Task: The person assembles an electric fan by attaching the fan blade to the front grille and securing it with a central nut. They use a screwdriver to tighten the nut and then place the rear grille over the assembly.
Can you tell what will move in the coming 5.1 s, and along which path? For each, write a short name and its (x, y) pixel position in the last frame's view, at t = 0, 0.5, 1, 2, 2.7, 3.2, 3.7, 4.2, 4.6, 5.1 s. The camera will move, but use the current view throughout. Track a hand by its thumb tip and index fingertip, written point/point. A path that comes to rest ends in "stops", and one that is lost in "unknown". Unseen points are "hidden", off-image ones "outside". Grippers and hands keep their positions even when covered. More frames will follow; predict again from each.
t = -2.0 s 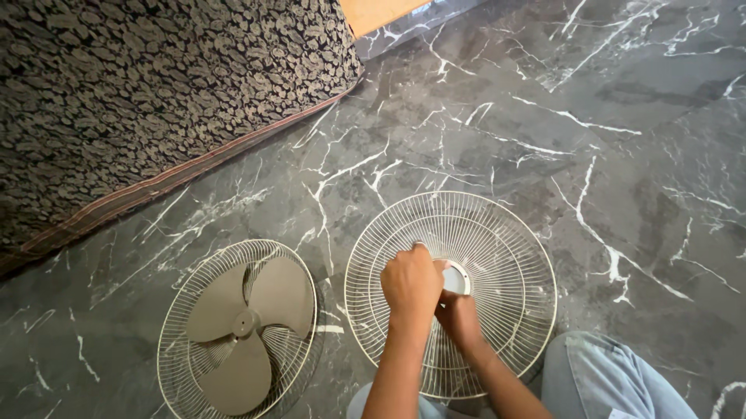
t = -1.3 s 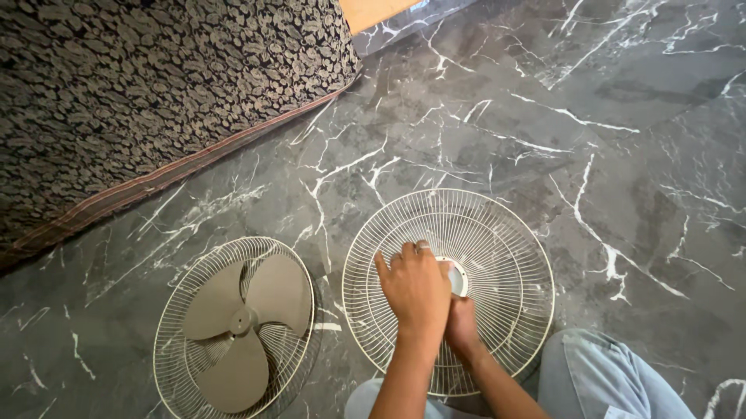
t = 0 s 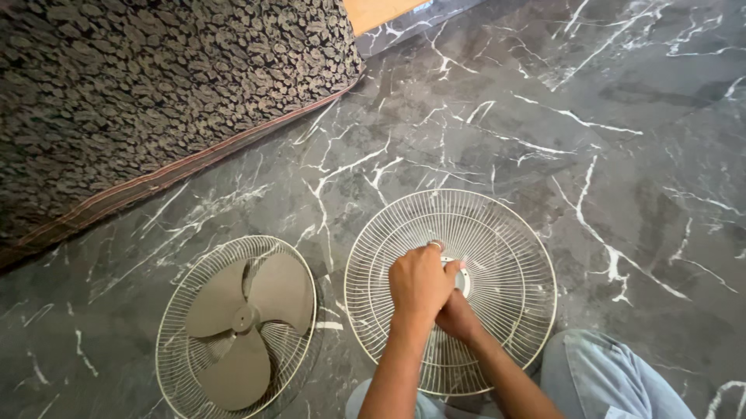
screwdriver with green handle and yellow shaft: hidden hidden hidden hidden (525, 315) (686, 275) (588, 269) (560, 282) (533, 283) (524, 276)
front wire grille with solid center cap: (451, 287) (451, 287) (451, 287) (451, 287) (453, 285) (465, 283) (417, 261) (428, 256) stops
left hand: (464, 264)/(439, 251) (438, 252)/(420, 253) (452, 256)/(430, 258) (446, 264)/(433, 275) (488, 376)/(466, 346) (471, 395)/(465, 390) (448, 361)/(435, 352) (441, 342)/(426, 329) (340, 358)/(316, 340) (287, 371)/(279, 361)
right hand: (431, 303)/(429, 294) (428, 298)/(429, 290) (432, 297)/(435, 286) (436, 307)/(437, 305) (480, 306)/(488, 311) (642, 271)/(642, 279) (575, 306)/(589, 274) (552, 325)/(554, 305) (539, 300)/(541, 287) (519, 290)/(516, 285)

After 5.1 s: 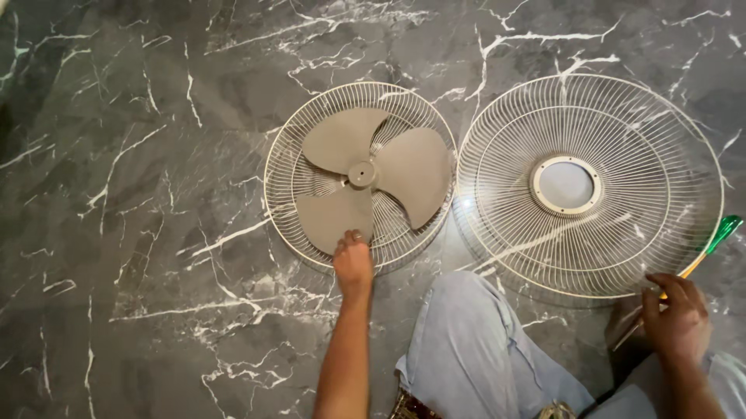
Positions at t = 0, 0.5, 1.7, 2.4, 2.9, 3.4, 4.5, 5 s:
gray three-blade fan propeller: (362, 173) (395, 141) (571, 200) (581, 193) stops
rear wire grille with perforated hub: (360, 177) (360, 177) (360, 177) (386, 195) (366, 183) (383, 126) (704, 177) (685, 169)
left hand: (358, 242)/(354, 230) (278, 184)/(280, 194) (513, 280)/(502, 261) (432, 256)/(412, 232) (384, 239)/(378, 244) (221, 213)/(218, 208) (474, 219)/(438, 227) (470, 222)/(431, 234)
right hand: (651, 290)/(650, 282) (651, 303)/(655, 292) (619, 306)/(627, 293) (631, 309)/(635, 301) (629, 306)/(631, 296) (639, 296)/(644, 286) (703, 246)/(706, 253) (678, 238)/(693, 249)

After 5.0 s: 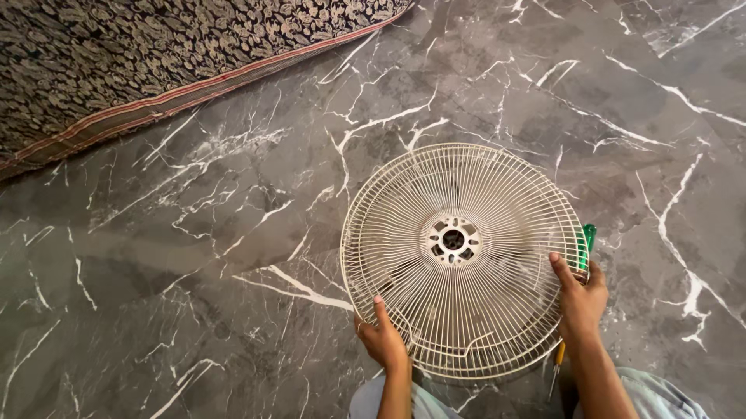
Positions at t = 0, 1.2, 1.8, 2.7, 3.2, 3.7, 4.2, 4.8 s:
left hand: (377, 297)/(353, 315) (361, 289)/(357, 294) (367, 279)/(345, 293) (374, 286)/(348, 302) (379, 286)/(348, 303) (371, 288)/(349, 289) (372, 285)/(345, 288) (370, 289)/(344, 294)
right hand: (555, 257)/(579, 258) (539, 256)/(580, 254) (542, 260)/(584, 253) (543, 262)/(591, 251) (545, 262)/(593, 255) (574, 256)/(578, 262) (568, 259)/(570, 258) (560, 252)/(580, 256)

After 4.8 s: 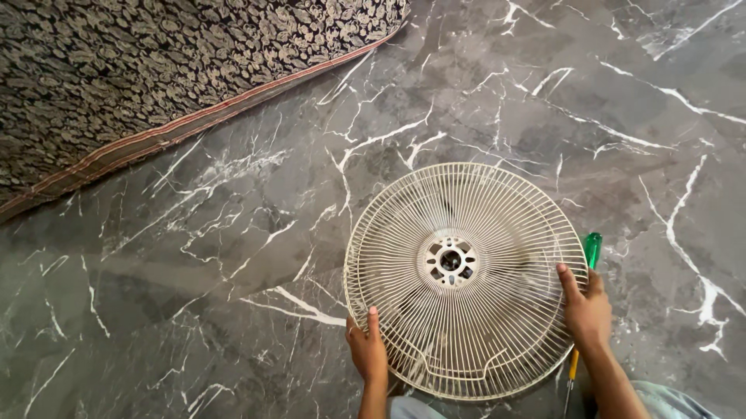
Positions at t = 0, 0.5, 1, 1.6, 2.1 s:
left hand: (373, 309)/(348, 315) (369, 306)/(345, 316) (371, 301)/(361, 298) (476, 293)/(441, 259) (475, 296)/(440, 262)
right hand: (561, 267)/(584, 271) (550, 276)/(574, 268) (544, 275)/(568, 270) (540, 276)/(566, 270) (536, 275)/(562, 268)

